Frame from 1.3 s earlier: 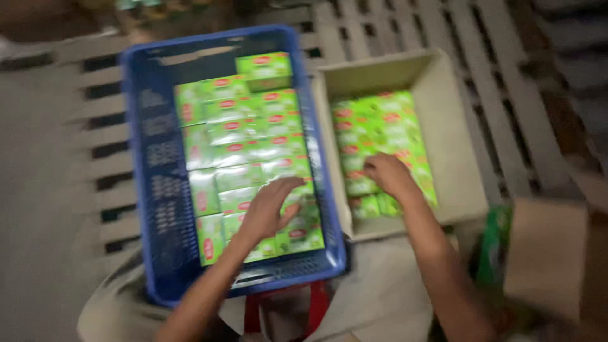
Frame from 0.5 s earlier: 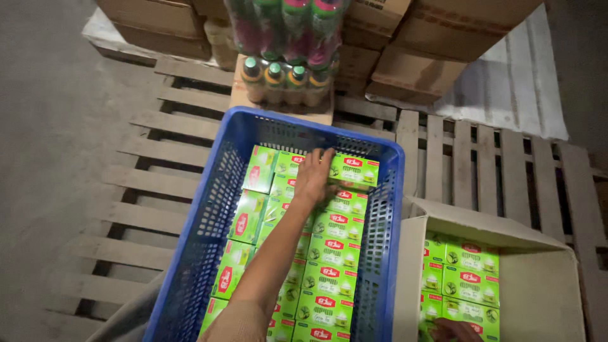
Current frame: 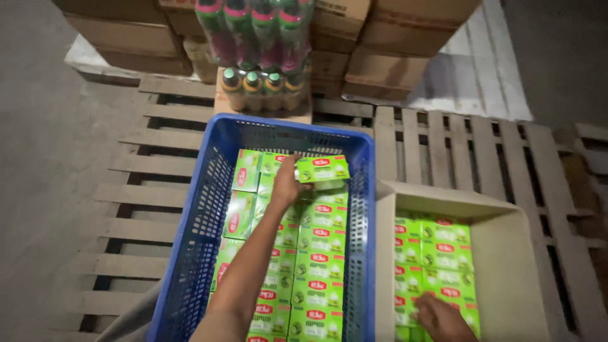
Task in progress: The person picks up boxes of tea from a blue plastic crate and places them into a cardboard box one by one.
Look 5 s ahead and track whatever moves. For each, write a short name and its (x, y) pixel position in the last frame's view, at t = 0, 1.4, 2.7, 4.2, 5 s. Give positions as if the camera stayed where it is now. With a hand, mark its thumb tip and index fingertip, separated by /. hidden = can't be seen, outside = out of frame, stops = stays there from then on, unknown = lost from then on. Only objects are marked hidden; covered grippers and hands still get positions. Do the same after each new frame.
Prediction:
green tea box: (323, 170) outside outside stops
green tea box: (226, 263) (226, 263) (226, 263) (231, 257) (229, 275)
left hand: (313, 187)/(299, 155) outside outside (240, 266)/(219, 256) (241, 304)/(211, 276)
right hand: (419, 305)/(416, 307) outside/(413, 323) outside (418, 319)/(422, 325) (425, 297)/(424, 286)

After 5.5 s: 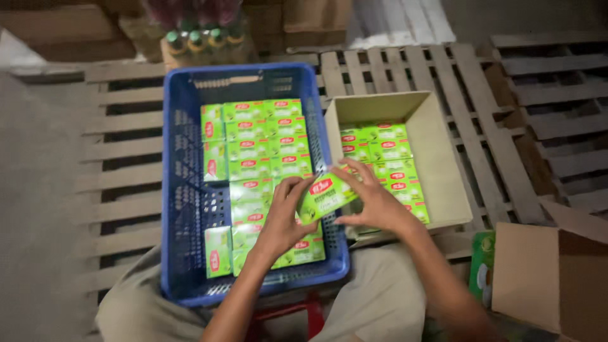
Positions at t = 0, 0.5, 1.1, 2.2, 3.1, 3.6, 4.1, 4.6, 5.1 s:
green tea box: (326, 194) (405, 133) (394, 121) (399, 126) stops
green tea box: (215, 161) (215, 161) (215, 161) (215, 161) (213, 161) (205, 160) (258, 122) (353, 160) (359, 119)
left hand: (316, 224)/(314, 177) (371, 227)/(365, 186) (379, 246)/(374, 214) (310, 221)/(307, 194) (215, 166)/(207, 166) (222, 171)/(195, 172) (256, 150)/(231, 109) (332, 183)/(348, 134) (369, 202)/(370, 171)
right hand: (336, 220)/(332, 167) (408, 155)/(409, 123) (414, 138)/(399, 111) (364, 162)/(359, 151) (352, 180)/(349, 175) (352, 178)/(349, 165) (351, 156)/(352, 137) (363, 180)/(358, 140) (371, 136)/(369, 106)

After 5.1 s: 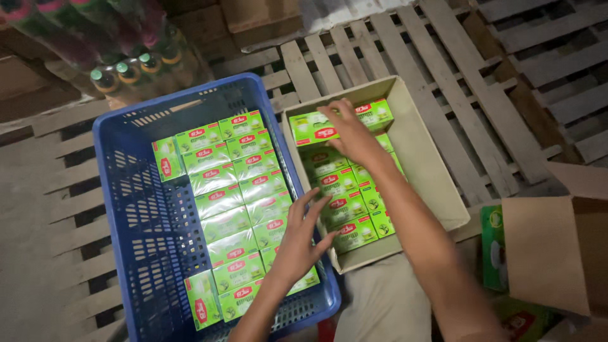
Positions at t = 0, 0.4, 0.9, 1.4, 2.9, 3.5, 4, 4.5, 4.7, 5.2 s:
green tea box: (168, 160) (168, 160) (168, 160) (168, 160) (157, 164) (231, 170) (300, 212) (371, 158) (371, 142) (368, 145)
left hand: (337, 232)/(330, 196) (338, 229)/(332, 196) (336, 230)/(330, 199) (303, 237)/(297, 208) (169, 164)/(155, 182) (229, 205)/(200, 161) (274, 244)/(285, 194) (333, 240)/(328, 195) (349, 251)/(349, 212) (348, 242)/(351, 213)
right hand: (333, 142)/(322, 110) (332, 145)/(319, 119) (347, 153)/(329, 126) (346, 161)/(326, 140) unknown

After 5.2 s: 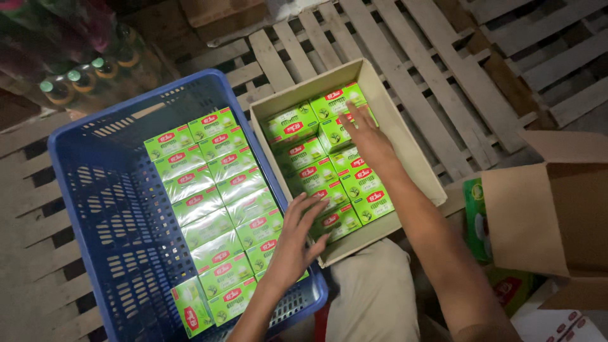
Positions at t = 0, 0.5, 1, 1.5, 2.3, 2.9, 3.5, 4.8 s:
green tea box: (192, 307) (192, 307) (192, 307) (189, 297) (178, 308) (175, 293) (273, 267) (297, 147)
left hand: (328, 233)/(327, 204) (325, 249)/(325, 224) (184, 304)/(171, 276) (216, 310)/(194, 286) (196, 311)/(192, 304) (187, 307)/(165, 307) (262, 299)/(243, 247) (342, 282)/(334, 249)
right hand: (378, 141)/(342, 114) (367, 144)/(338, 117) (317, 198)/(308, 174) (310, 220)/(297, 198) (313, 221)/(301, 200) (314, 218)/(303, 199) (286, 293)/(260, 237) (297, 171)/(297, 125)

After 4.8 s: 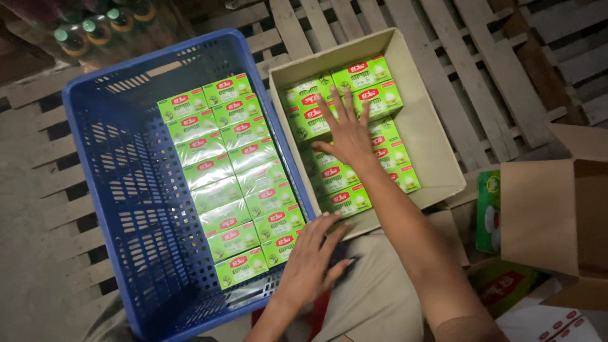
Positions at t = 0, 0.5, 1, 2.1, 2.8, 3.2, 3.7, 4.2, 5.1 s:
green tea box: (225, 219) (225, 219) (225, 219) (207, 222) (281, 218) (373, 143) (378, 127) (377, 129) (389, 121)
left hand: (352, 259)/(348, 226) (320, 270)/(317, 238) (212, 218)/(186, 217) (198, 220)/(170, 215) (261, 217)/(225, 179) (317, 220)/(284, 181) (353, 231)/(337, 195) (351, 233)/(339, 201) (202, 201)/(183, 199)
right hand: (314, 145)/(318, 97) (322, 154)/(315, 99) (301, 183)/(298, 150) (299, 188)/(297, 162) (283, 248)/(266, 196) (386, 169)/(371, 126) (409, 138)/(371, 106) (390, 149)/(371, 105) (278, 178)/(290, 141)

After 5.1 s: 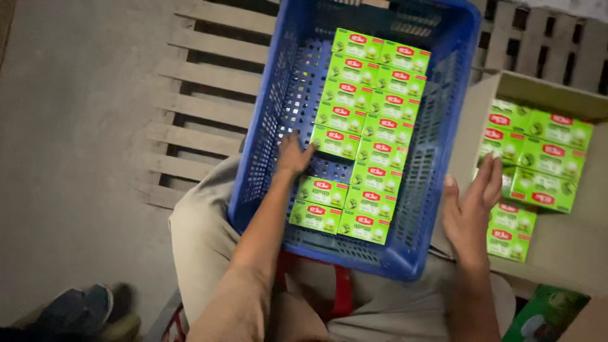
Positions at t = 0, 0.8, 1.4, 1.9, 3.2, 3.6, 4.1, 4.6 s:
green tea box: (335, 143) (334, 142) (410, 161) (561, 193) (484, 171) (486, 173) (491, 174) (491, 174)
left hand: (316, 142)/(297, 128) (329, 142)/(311, 120) (395, 158)/(383, 122) (472, 204)/(468, 161) (482, 269)/(492, 216) (420, 252)/(427, 208) (310, 178)/(284, 169) (318, 175)/(309, 160)
right hand: (453, 179)/(489, 155) (445, 179)/(482, 156) (424, 206)/(465, 161) (547, 226)/(595, 179) (476, 191)/(492, 161) (477, 190)/(496, 158) (486, 214)/(501, 201) (488, 210)/(502, 197)

